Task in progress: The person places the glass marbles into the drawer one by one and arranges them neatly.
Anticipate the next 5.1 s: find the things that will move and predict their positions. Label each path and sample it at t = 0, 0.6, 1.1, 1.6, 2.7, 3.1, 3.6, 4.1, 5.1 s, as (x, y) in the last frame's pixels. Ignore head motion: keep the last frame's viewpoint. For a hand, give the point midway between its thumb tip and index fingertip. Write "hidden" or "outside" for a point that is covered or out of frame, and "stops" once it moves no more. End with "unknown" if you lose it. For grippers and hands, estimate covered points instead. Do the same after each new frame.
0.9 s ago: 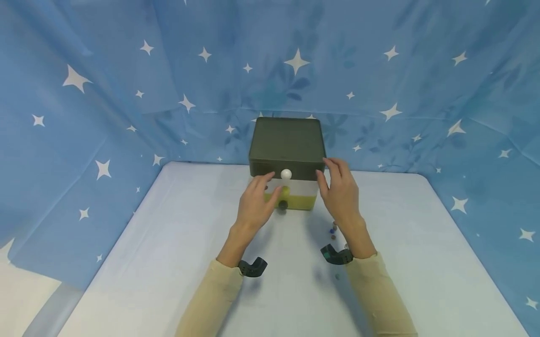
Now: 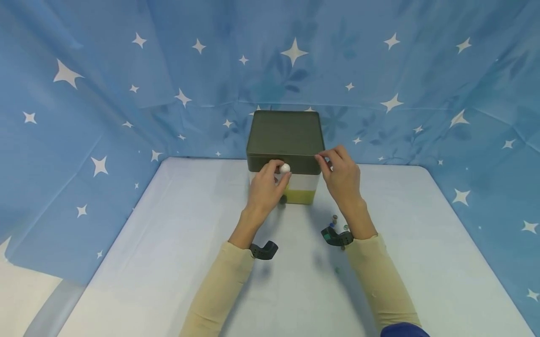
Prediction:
dark green drawer with white knob: (285, 163) (285, 163) (284, 164) (285, 165) (284, 171) stops
left hand: (291, 170) (291, 168) (290, 169) (291, 171) (290, 180) (290, 185) (289, 189) (290, 192) (261, 183)

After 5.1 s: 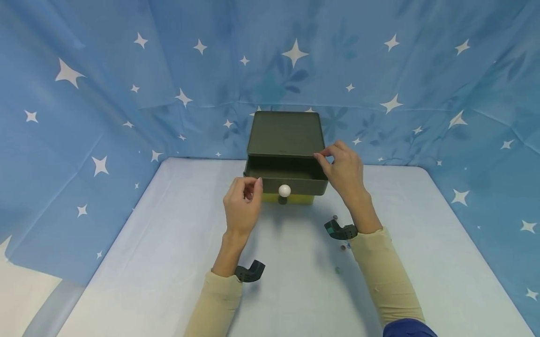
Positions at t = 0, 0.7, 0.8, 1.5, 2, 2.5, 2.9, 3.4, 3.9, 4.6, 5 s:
left hand: (263, 183) (251, 175) stops
right hand: (323, 156) (323, 156) (323, 156) (324, 157) (333, 160) (342, 170) (347, 176) (351, 182) (351, 187) (347, 195) (346, 201)

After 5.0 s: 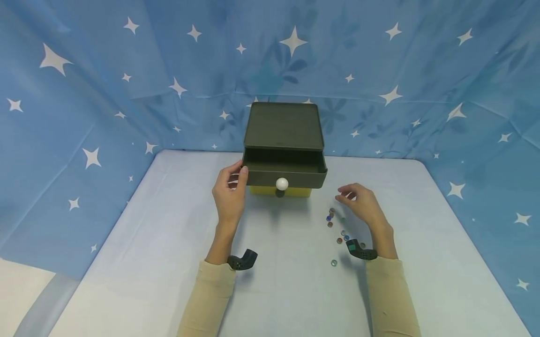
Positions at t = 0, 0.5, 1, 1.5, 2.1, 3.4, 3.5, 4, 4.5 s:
brownish glass marble: (332, 211) (332, 211) (332, 211) (331, 210) (332, 210) (336, 192) (336, 191) (337, 186) (338, 178)
right hand: (343, 195) (340, 202) (337, 207) (337, 210) (337, 210) (342, 193) (342, 192) (343, 186) (344, 179)

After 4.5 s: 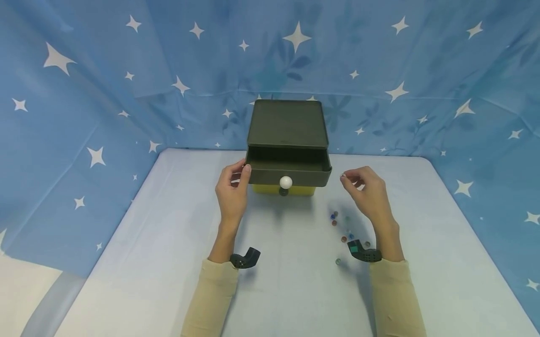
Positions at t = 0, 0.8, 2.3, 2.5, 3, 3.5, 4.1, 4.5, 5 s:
brownish glass marble: (343, 177) (334, 167) hidden hidden hidden hidden hidden hidden hidden
right hand: (348, 177) (341, 169) (334, 169) (334, 169) (336, 170) (343, 168) (352, 167) (354, 169) (353, 173)

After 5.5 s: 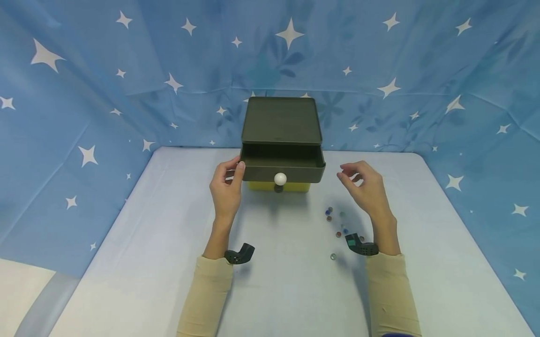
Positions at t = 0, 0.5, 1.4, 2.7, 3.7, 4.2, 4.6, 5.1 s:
right hand: (346, 171) (344, 175) (341, 183) (336, 200) (337, 209) stops

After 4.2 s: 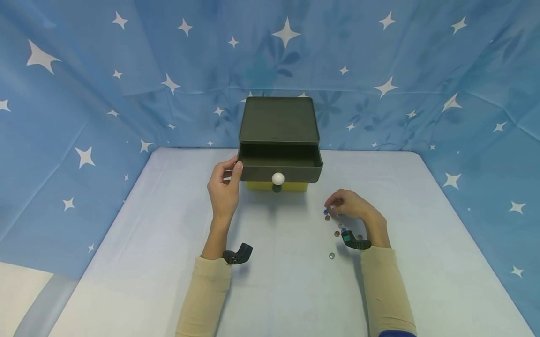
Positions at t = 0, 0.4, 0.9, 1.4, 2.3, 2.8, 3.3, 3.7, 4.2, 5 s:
gray-blue glass marble: (328, 208) (328, 208) (328, 208) (328, 204) (332, 191) (333, 181) (329, 173) (324, 164) (318, 164) hidden
right hand: (334, 210) (335, 210) (335, 209) (334, 205) (337, 191) (338, 183) (335, 173) (331, 165) (323, 164) (323, 164)

